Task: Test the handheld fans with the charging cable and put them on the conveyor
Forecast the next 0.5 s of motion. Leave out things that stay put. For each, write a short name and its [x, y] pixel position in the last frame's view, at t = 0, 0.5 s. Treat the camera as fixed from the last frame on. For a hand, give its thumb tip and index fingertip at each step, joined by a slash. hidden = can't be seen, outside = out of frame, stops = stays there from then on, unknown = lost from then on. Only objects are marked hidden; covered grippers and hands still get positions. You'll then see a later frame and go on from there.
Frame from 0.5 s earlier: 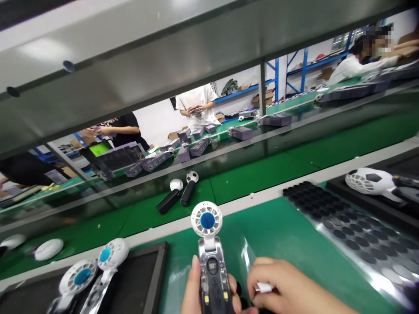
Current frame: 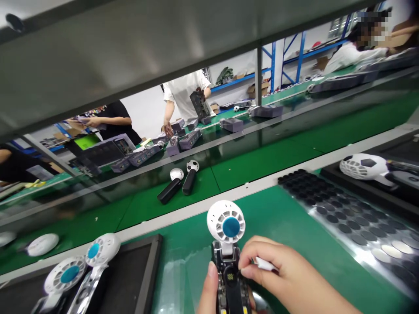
white charging cable: [264, 264] [260, 285]
right hand: [246, 270]/[242, 279] [256, 285]/[241, 298]

